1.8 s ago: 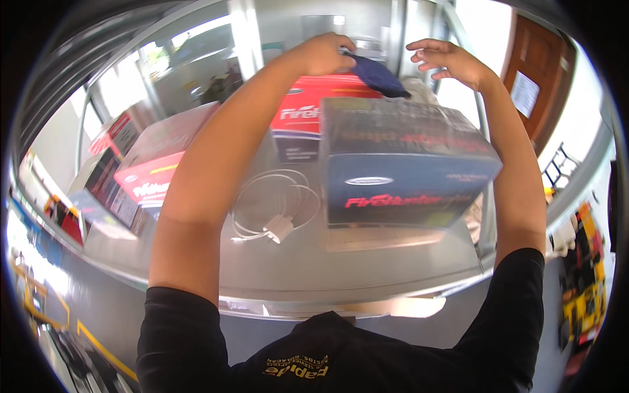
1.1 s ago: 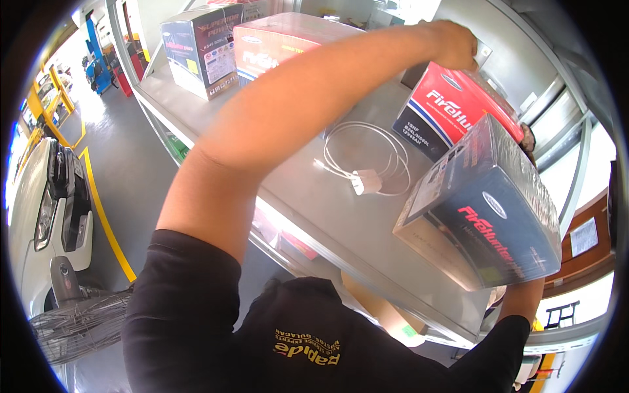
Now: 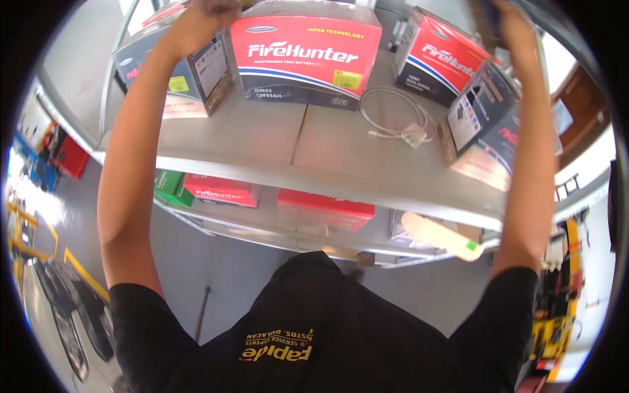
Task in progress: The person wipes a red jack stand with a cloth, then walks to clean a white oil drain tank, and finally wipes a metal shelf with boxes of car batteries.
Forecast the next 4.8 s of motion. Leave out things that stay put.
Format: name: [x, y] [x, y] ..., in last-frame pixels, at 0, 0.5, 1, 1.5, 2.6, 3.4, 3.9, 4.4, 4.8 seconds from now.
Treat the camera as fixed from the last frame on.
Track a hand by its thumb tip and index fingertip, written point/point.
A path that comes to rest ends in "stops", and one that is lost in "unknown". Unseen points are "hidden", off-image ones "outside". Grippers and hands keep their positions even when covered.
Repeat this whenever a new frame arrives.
dark blue cleaning cloth: [486, 22] [402, 66] hidden hidden [387, 3] [271, 15] [331, 31] [384, 42] [387, 105]
left hand: [236, 14]/[234, 6] [221, 104]/[215, 65] [215, 127]/[210, 101] [216, 132]/[216, 112] [214, 127]/[217, 119] [220, 127]/[222, 119] [224, 129]/[226, 120] [228, 129]/[231, 120] [230, 131]/[232, 120]
right hand: [487, 10]/[479, 11] [394, 56]/[394, 59] [370, 69]/[375, 69] [386, 52]/[388, 53] outside [240, 10]/[248, 10] [320, 33]/[323, 7] [395, 22]/[382, 28] [377, 92]/[390, 87]

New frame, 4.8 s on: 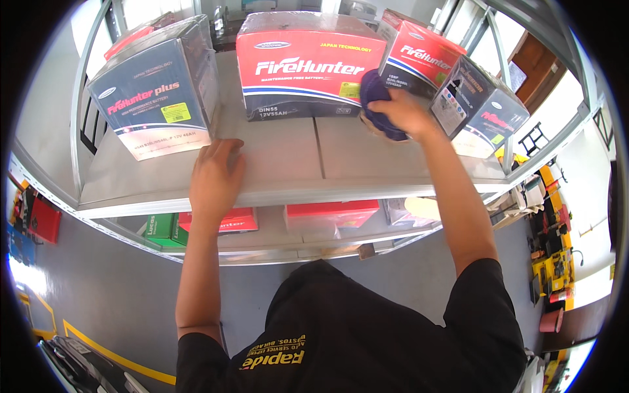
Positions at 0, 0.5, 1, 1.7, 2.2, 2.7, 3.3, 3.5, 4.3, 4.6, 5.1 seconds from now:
dark blue cleaning cloth: [378, 106] [377, 64] [373, 24] [235, 44] [244, 85] [275, 3] [242, 28] [263, 27] [212, 98] [233, 108] [180, 92]
left hand: [240, 157]/[238, 145] [241, 159]/[239, 146] [245, 157]/[242, 146] [242, 155]/[240, 145] [239, 153]/[237, 145] [237, 155]/[236, 146] [217, 160]/[221, 149] [182, 160]/[187, 148] [87, 154]/[90, 139] [91, 161]/[95, 148] [80, 138]/[87, 125]
right hand: [370, 97]/[376, 90] [370, 29]/[351, 34] [368, 1]/[358, 11] [233, 53]/[239, 36] [245, 127]/[251, 118] outside [264, 36]/[258, 21] [288, 28]/[283, 17] [187, 106]/[221, 73] [217, 111]/[247, 88] [166, 119]/[172, 98]

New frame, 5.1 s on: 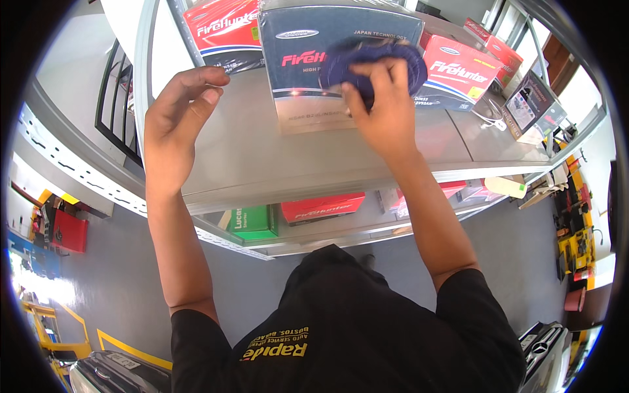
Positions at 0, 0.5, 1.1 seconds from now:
dark blue cleaning cloth: [371, 67] [356, 29] [282, 67]
left hand: [211, 93]/[220, 77] [230, 105]/[237, 88] [221, 112]/[229, 96]
right hand: [346, 91]/[356, 70] [336, 55]/[344, 43] [280, 84]/[279, 68]

